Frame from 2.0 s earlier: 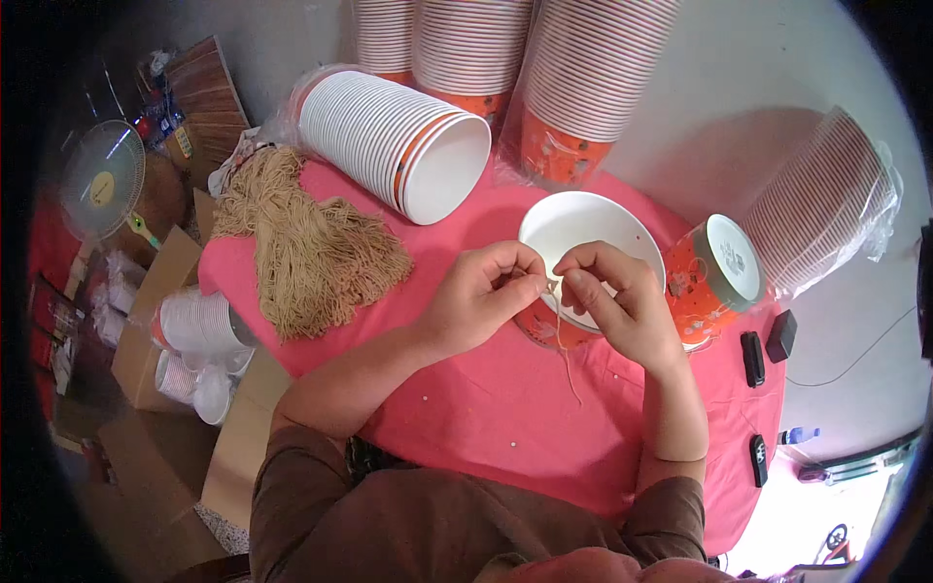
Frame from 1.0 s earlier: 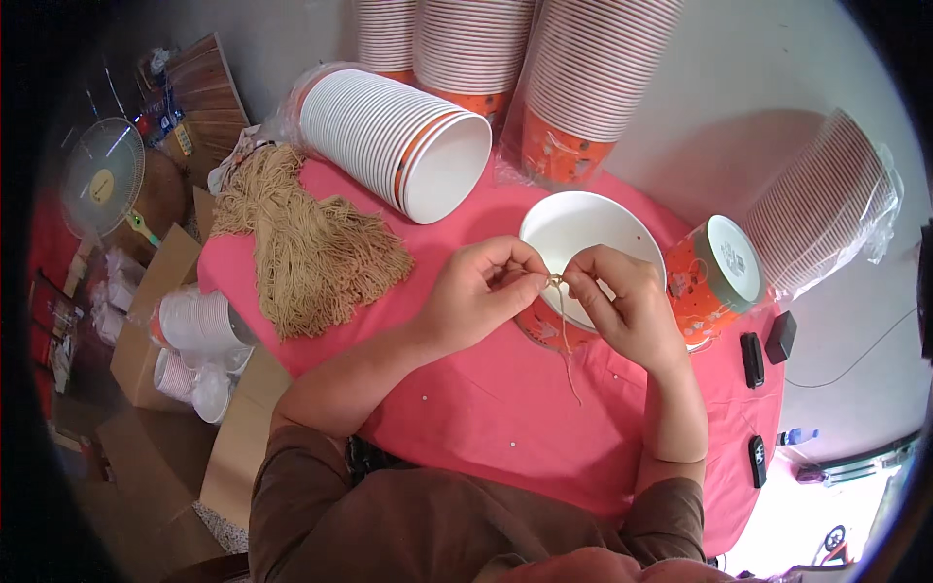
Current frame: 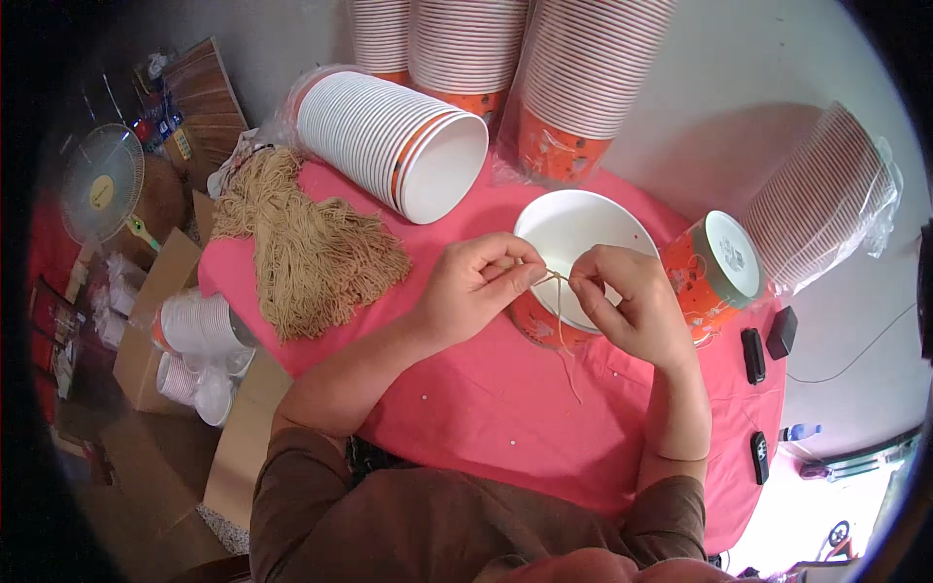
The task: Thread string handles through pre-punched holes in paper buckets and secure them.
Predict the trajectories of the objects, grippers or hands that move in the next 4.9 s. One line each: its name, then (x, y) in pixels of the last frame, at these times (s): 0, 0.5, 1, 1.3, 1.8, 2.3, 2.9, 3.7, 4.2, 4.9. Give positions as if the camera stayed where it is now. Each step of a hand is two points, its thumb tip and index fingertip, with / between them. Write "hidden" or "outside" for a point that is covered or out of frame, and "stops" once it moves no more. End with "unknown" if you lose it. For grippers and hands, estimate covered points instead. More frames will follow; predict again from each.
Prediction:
orange printed paper bucket: (583, 262) (583, 262) (583, 262) (583, 262) (583, 262) (583, 262) (580, 267) (600, 274) stops
tan twine string: (560, 308) (556, 309) (568, 303) (581, 282) (581, 281) (560, 287) (633, 245) (624, 280) (642, 282) (665, 252)
left hand: (534, 271)/(535, 267) (538, 277)/(536, 274) (536, 277)/(533, 278) (531, 282)/(535, 279) (551, 291)/(556, 276) (543, 295)/(536, 286) (520, 285)/(518, 272) (586, 331)/(587, 312) (582, 329)/(584, 320) (560, 337)/(577, 322)
right hand: (583, 283)/(587, 284) (555, 291)/(563, 272) (567, 293)/(577, 286) (585, 284)/(585, 274) (589, 282)/(590, 274) (570, 294)/(571, 276) (650, 247)/(658, 239) (622, 281)/(631, 270) (646, 281)/(656, 270) (686, 237)/(692, 224)

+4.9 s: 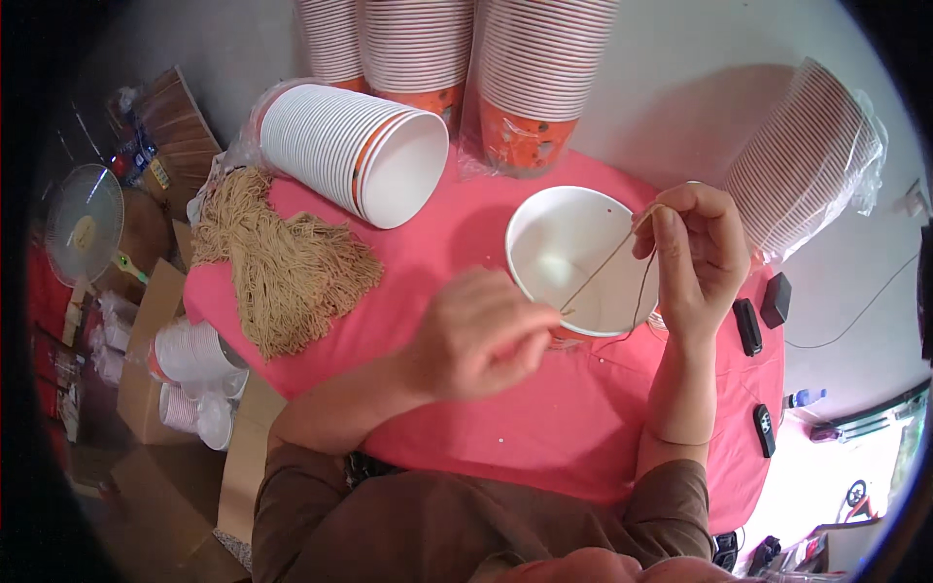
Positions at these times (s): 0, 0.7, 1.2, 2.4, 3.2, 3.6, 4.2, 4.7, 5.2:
orange printed paper bucket: (573, 267) (520, 241) (513, 235) (484, 245) (484, 245) (484, 245) (489, 250) (533, 209) (566, 208)
tan twine string: (636, 232) (571, 228) (573, 212) (568, 190) (537, 229) (532, 240) (515, 252) (529, 231) (590, 220)
left hand: (534, 331)/(549, 315) (444, 211)/(446, 197) (471, 236)/(453, 231) (465, 260)/(472, 263) (502, 300)/(502, 292) (486, 287)/(489, 280) (433, 270)/(452, 248) (464, 283)/(475, 271) (472, 295)/(488, 275)
right hand: (657, 213)/(662, 199) (603, 248)/(593, 240) (597, 252)/(578, 239) (607, 213)/(610, 143) (519, 320)/(490, 262) (528, 284)/(518, 272) (531, 278)/(535, 272) (542, 285)/(544, 275) (533, 295)/(544, 286)

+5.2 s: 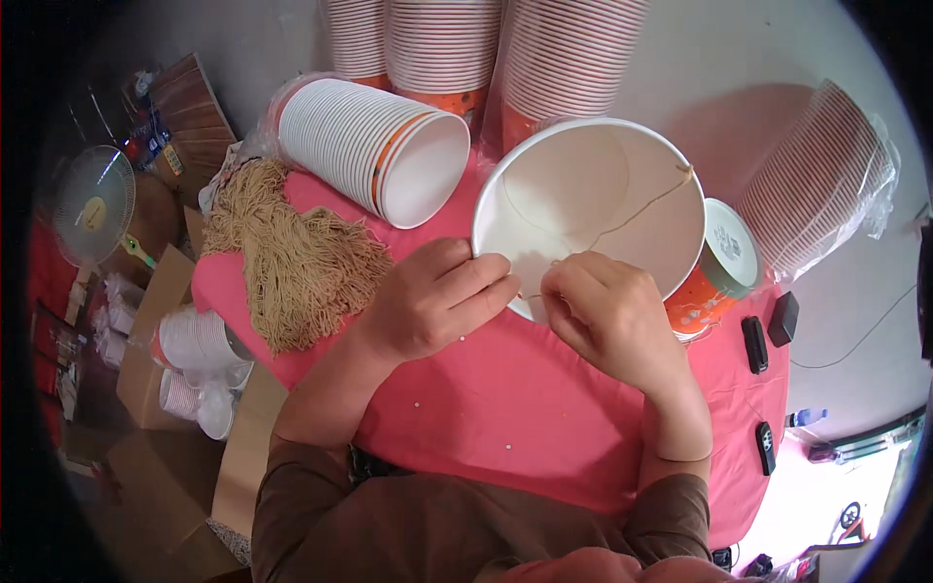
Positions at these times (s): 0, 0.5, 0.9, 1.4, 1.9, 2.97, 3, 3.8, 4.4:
orange printed paper bucket: (588, 219) (594, 222) (595, 226) (572, 231) (569, 234) (541, 246) stops
tan twine string: (609, 232) (619, 243) (617, 246) (592, 231) (566, 240) (505, 287) (508, 287) (545, 247) (546, 256)
left hand: (488, 301)/(506, 281) (493, 305)/(511, 287) (495, 307)/(513, 289) (500, 290)/(511, 273) (503, 272)/(508, 257) (444, 218)/(451, 211) (439, 217)/(448, 205) (515, 291)/(525, 291) (518, 285)/(526, 285)
right hand: (550, 304)/(561, 295) (553, 308)/(555, 297) (549, 310)/(554, 298) (540, 320)/(539, 300) (541, 309)/(540, 290) (547, 305)/(544, 285) (549, 299)/(545, 281) (541, 277)/(538, 270) (553, 260)/(544, 240)

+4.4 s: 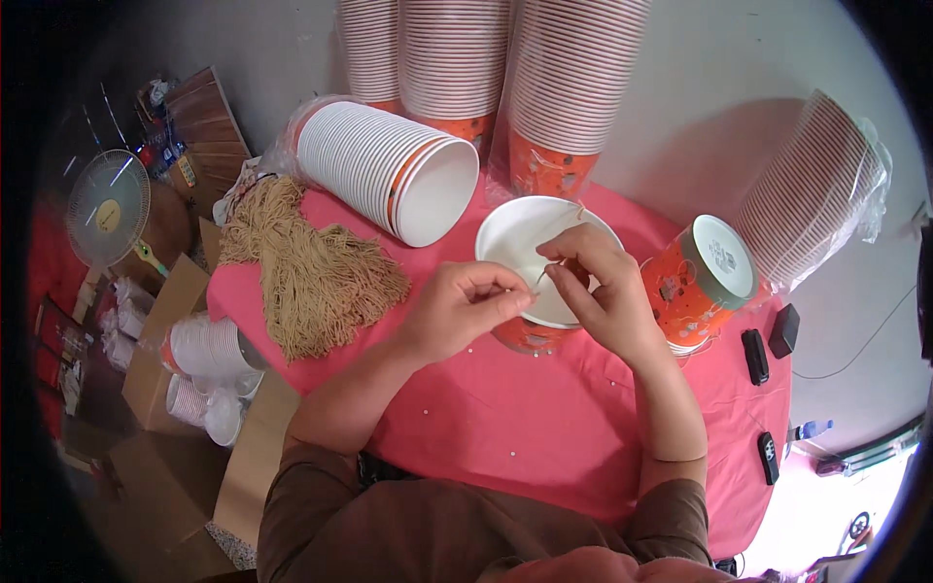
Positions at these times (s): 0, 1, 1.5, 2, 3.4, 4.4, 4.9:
tan twine string: (547, 271) (531, 289) (524, 262) (560, 258) (561, 248) (582, 250) (540, 282)
left hand: (522, 297)/(529, 298) (512, 297)/(520, 297) (520, 301)/(528, 295) (521, 308)/(519, 307) (508, 287)/(511, 288) (511, 296)/(520, 293) (509, 287)/(512, 280)
right hand: (553, 275)/(545, 256) (549, 292)/(551, 286) (534, 295)/(536, 290) (534, 298)/(541, 299) (524, 307)/(527, 293) (536, 299)/(538, 291) (550, 294)/(557, 287)

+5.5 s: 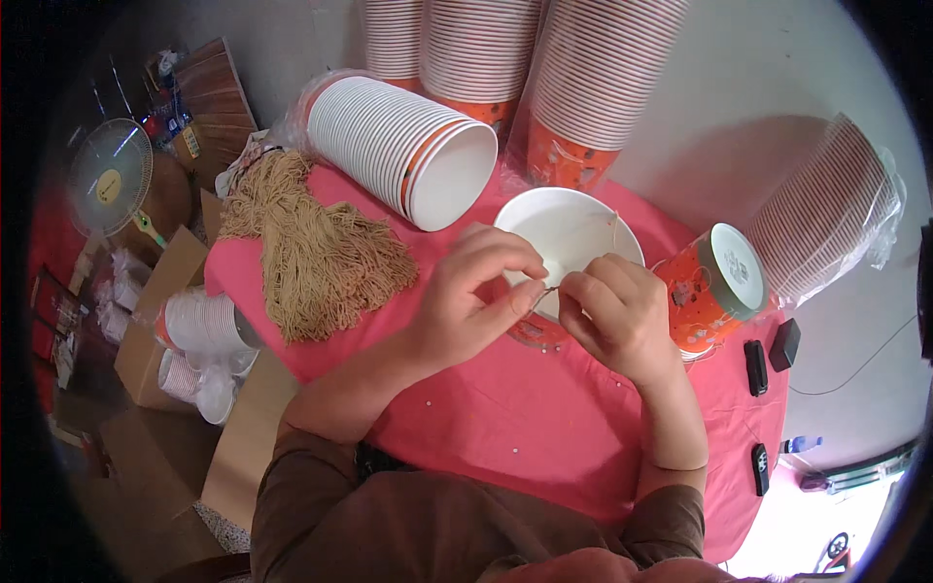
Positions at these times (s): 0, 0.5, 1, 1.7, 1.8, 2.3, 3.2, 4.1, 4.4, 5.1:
orange printed paper bucket: (564, 264) (564, 264) (573, 266) (565, 281) (568, 302) (567, 291) (756, 254) (718, 283) (715, 285) (708, 278)
tan twine string: (555, 289) (558, 280) (610, 252) (642, 251) (638, 239) (593, 247) (732, 330) (688, 357) stops
left hand: (535, 283)/(538, 271) (532, 289)/(531, 280) (526, 296)/(526, 290) (504, 298)/(505, 273) (494, 275)/(494, 254) (498, 237)/(512, 231) (521, 266)/(528, 268) (521, 278)/(527, 278) (524, 281)/(530, 281) (506, 251)/(513, 248)
right hand: (566, 305)/(574, 291) (575, 297)/(574, 276) (647, 239)/(654, 232) (657, 251)/(658, 243) (672, 255)/(678, 243) (615, 384)/(613, 292) (831, 235)/(809, 232) (770, 275)/(761, 279) (767, 279)/(759, 286) (770, 275)/(780, 279)

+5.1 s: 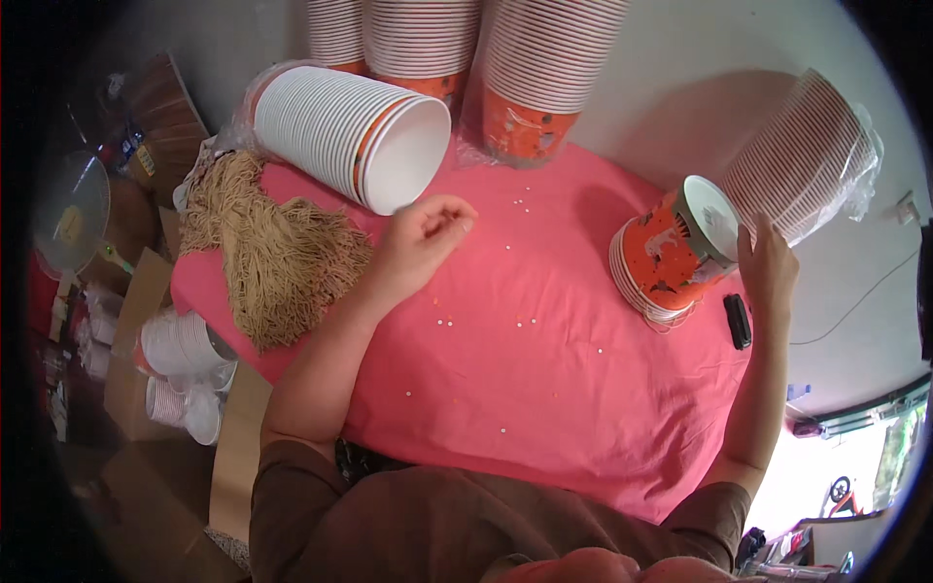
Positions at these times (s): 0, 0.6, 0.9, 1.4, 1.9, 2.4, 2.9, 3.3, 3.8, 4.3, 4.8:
orange printed paper bucket: (405, 156) (404, 158) (406, 153) (402, 159) (412, 167) (451, 181) (489, 268) (516, 283) (537, 286) (540, 278) (540, 278)
left hand: (467, 226)/(473, 222) (378, 172)/(366, 158) (374, 173)/(361, 165) (355, 182)/(349, 176) (371, 194)/(374, 135) (379, 187)/(381, 158) (409, 198)/(422, 168) (456, 219)/(473, 206) (456, 211)/(464, 203) (352, 191)/(338, 205) (379, 179)/(366, 190)
right hand: (745, 226)/(755, 230) (594, 484)/(583, 451) (824, 441)/(800, 429) (675, 186)/(687, 172) (671, 187)/(683, 169) (665, 180)/(675, 165) (573, 203)/(544, 199) (555, 221)/(539, 212) (569, 210)/(572, 203) (579, 207)/(576, 188) (548, 360)/(534, 308)

